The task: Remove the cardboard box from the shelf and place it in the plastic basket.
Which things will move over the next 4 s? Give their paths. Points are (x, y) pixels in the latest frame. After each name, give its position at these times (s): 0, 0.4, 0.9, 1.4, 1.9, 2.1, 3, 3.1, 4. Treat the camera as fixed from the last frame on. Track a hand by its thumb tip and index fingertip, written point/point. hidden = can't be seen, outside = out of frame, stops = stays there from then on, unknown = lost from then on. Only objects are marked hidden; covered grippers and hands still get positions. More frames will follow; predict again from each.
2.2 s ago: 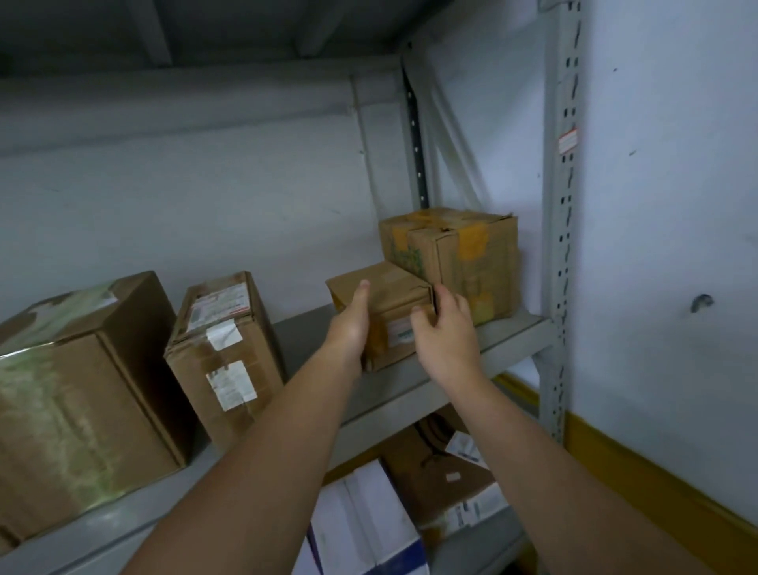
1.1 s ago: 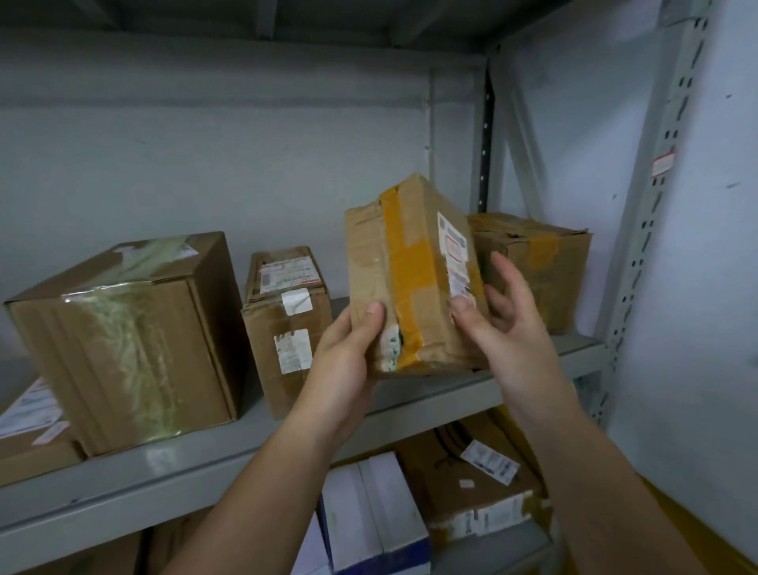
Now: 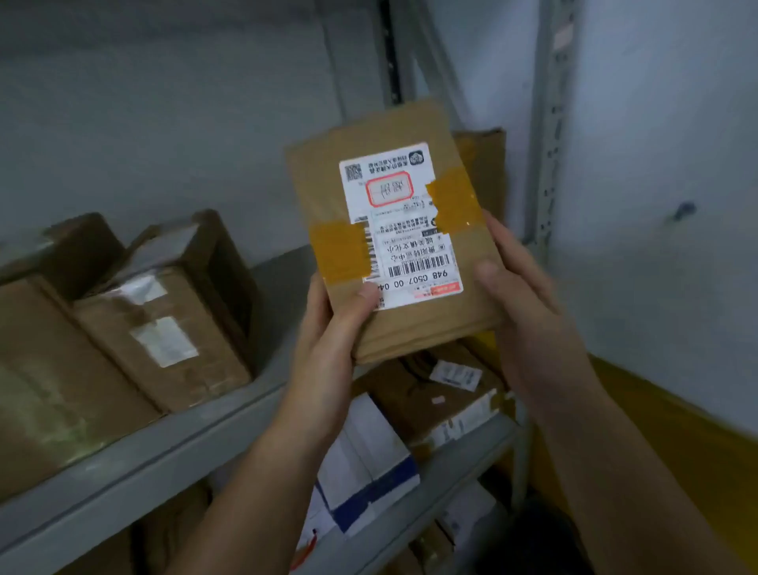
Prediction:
small cardboard box with orange tape: (397, 231) (631, 566) outside outside outside stops
cardboard box with orange tape and green print: (483, 172) (483, 172) (483, 172) (483, 172) (483, 172) (483, 172) (483, 172) (405, 176) (354, 157)
left hand: (376, 289)/(365, 253) outside/(601, 556) outside outside outside outside (367, 167)/(354, 186) (379, 147)/(375, 187) (306, 239)/(291, 209)
right hand: (473, 267)/(468, 212) outside outside outside outside outside (496, 147)/(510, 134) (501, 140)/(506, 143) (408, 194)/(417, 158)

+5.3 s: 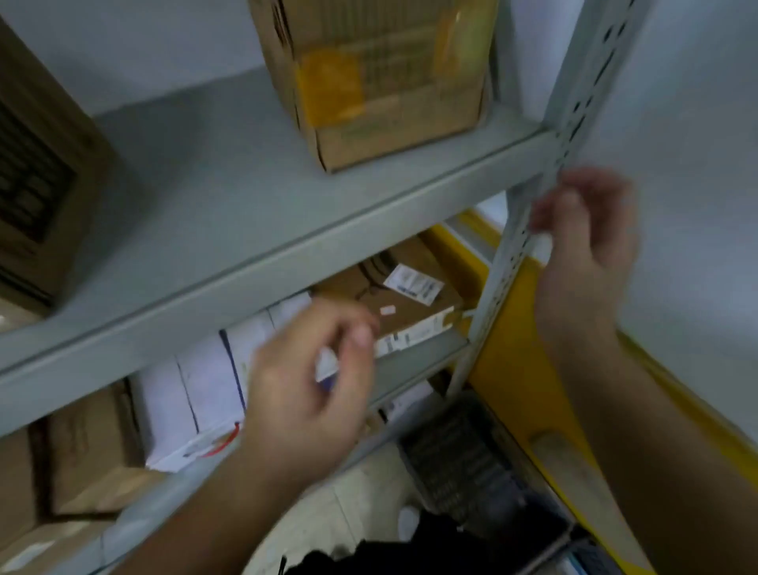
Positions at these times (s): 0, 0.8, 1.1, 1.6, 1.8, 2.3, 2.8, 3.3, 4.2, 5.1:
flat cardboard box with fan picture: (391, 296) (381, 283) (384, 281) (385, 293) (385, 294) (401, 282) (399, 282) (398, 295) (384, 298) (356, 312)
white and blue box: (270, 338) (270, 338) (270, 338) (270, 338) (270, 338) (270, 338) (270, 338) (270, 338) (270, 338) (294, 357)
left hand: (356, 322)/(372, 335) (387, 338)/(360, 340) (375, 322)/(355, 324) (362, 343)/(347, 338) (361, 336)/(352, 344) (350, 332)/(345, 314) (354, 357)/(336, 335) (349, 341)/(350, 340) (362, 345)/(367, 352) (239, 452)/(239, 447)
right hand: (558, 202)/(553, 191) (434, 301)/(451, 293) (442, 294)/(450, 285) (452, 299)/(462, 286) (455, 296)/(462, 293) (472, 326)/(484, 325) (482, 325)/(494, 317) (447, 303)/(465, 295) (406, 309)/(422, 298) (318, 394)/(324, 387)

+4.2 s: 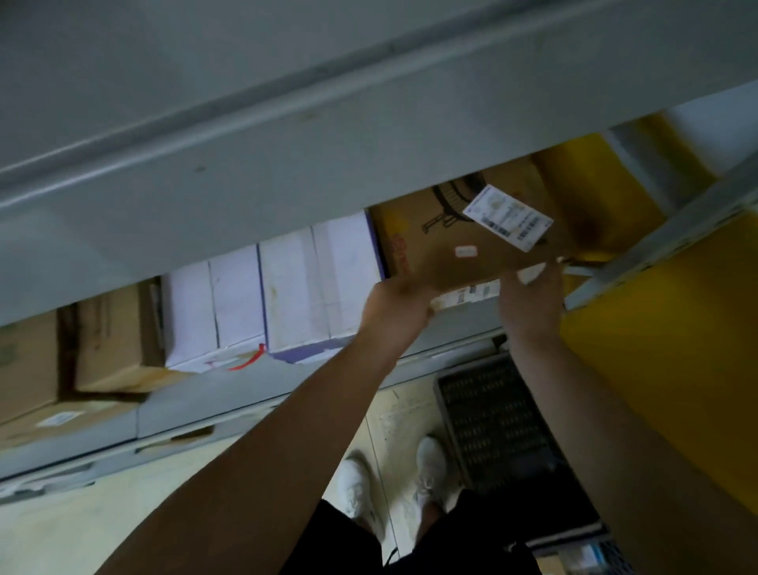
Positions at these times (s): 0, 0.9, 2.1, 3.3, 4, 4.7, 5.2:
flat cardboard box with fan picture: (471, 231) (451, 234) stops
white and blue box: (320, 285) (262, 318) (76, 455) (309, 353) (310, 308) (312, 322) (313, 301)
left hand: (426, 291)/(432, 301) (255, 388)/(258, 379) (53, 475)/(69, 448) (261, 388)/(277, 363) (258, 355)/(280, 342) (247, 334)/(278, 343) (265, 335)/(283, 328)
right hand: (500, 251)/(526, 238) (357, 349)/(367, 336) (148, 476)/(146, 449) (388, 355)/(395, 324) (374, 340)/(380, 302) (377, 313)/(380, 292) (361, 322)/(353, 304)

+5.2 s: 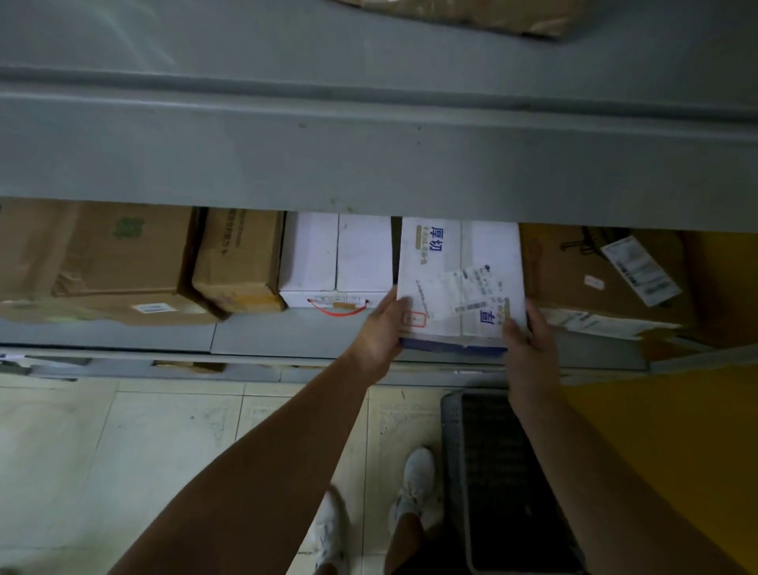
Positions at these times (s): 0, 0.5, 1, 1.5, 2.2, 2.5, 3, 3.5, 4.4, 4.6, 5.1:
white and blue box: (459, 285) (458, 265) stops
white milk carton box with red handle: (338, 261) (332, 256) (324, 294) (306, 331) (135, 461) (10, 543) (202, 401) (264, 438) (337, 324) (341, 309) (343, 270)
left hand: (404, 300)/(415, 299) (355, 310)/(353, 319) (346, 374)/(354, 370) (273, 372)/(234, 362) (158, 475)/(253, 413) outside/(168, 475) (130, 451)/(183, 412) (186, 471)/(189, 421) (267, 374)/(277, 370) (274, 360)/(283, 357) (262, 273)/(221, 253)
right hand: (505, 320)/(505, 301) (472, 329)/(465, 346) (410, 335)/(413, 346) (354, 385)/(368, 375) (247, 448)/(278, 397) (150, 543)/(260, 355) (297, 458)/(335, 360) (320, 476)/(355, 406) (370, 384)/(402, 353) (356, 375)/(363, 376) (352, 347)/(348, 342)

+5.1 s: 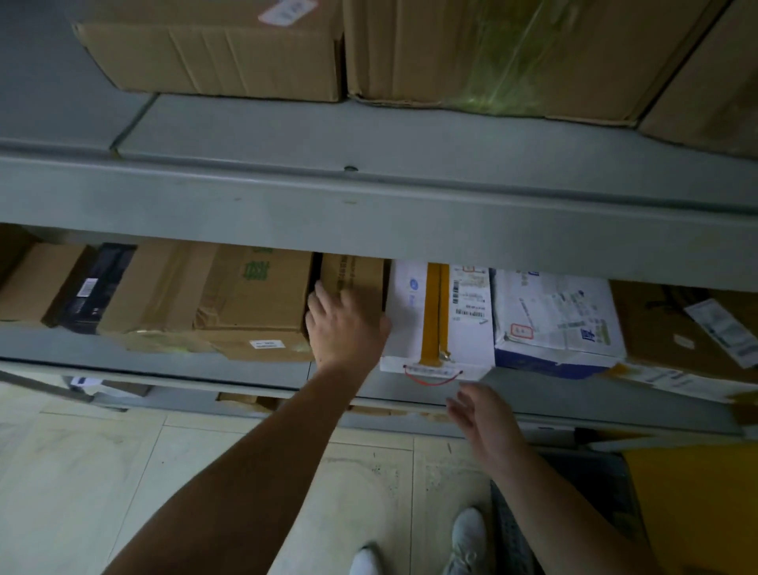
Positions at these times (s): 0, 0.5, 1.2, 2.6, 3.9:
narrow brown box with orange tape: (352, 296) (350, 303) (343, 317) (356, 337) (349, 290)
brown box with green characters and clear tape: (255, 299) (255, 299) (255, 299) (255, 299) (239, 287)
left hand: (382, 316)/(342, 296) (388, 317)/(349, 291) (367, 318)/(322, 286) (312, 363)/(322, 368) (208, 307)/(189, 295)
right hand: (459, 391)/(455, 386) (435, 380)/(436, 370) (388, 324)/(372, 333) (396, 358)/(383, 351) (292, 336)/(285, 342)

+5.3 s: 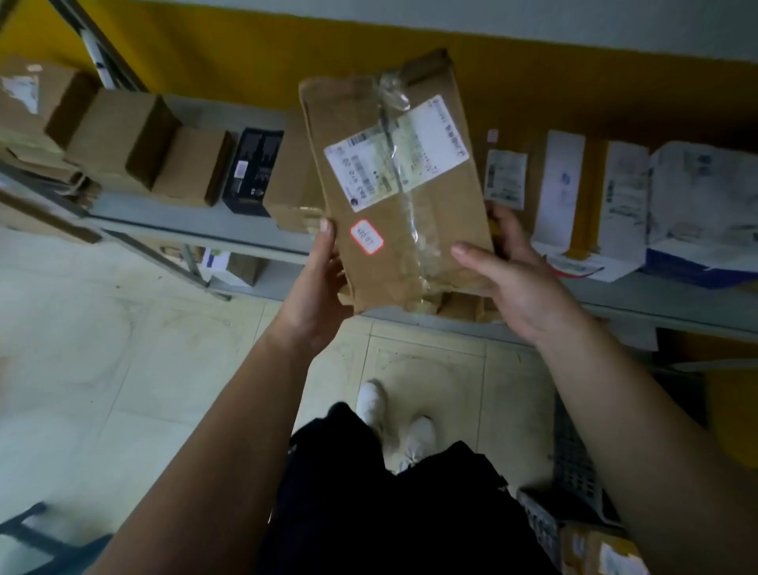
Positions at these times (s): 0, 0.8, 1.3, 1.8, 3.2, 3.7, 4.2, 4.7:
brown box with green characters and clear tape: (397, 184) (376, 195) (455, 231) outside (652, 494) (742, 513) hidden hidden
left hand: (327, 218)/(368, 233) (295, 204)/(338, 213) (371, 243)/(419, 267) (739, 479)/(696, 473) (626, 476)/(623, 471) (713, 457)/(702, 447) (588, 275)/(591, 279) (246, 191)/(257, 199)
right hand: (452, 253)/(469, 204) (423, 242)/(448, 203) (480, 307)/(510, 266) outside (628, 498)/(624, 506) (701, 490)/(714, 482) (657, 374)/(652, 360) (368, 223)/(381, 221)

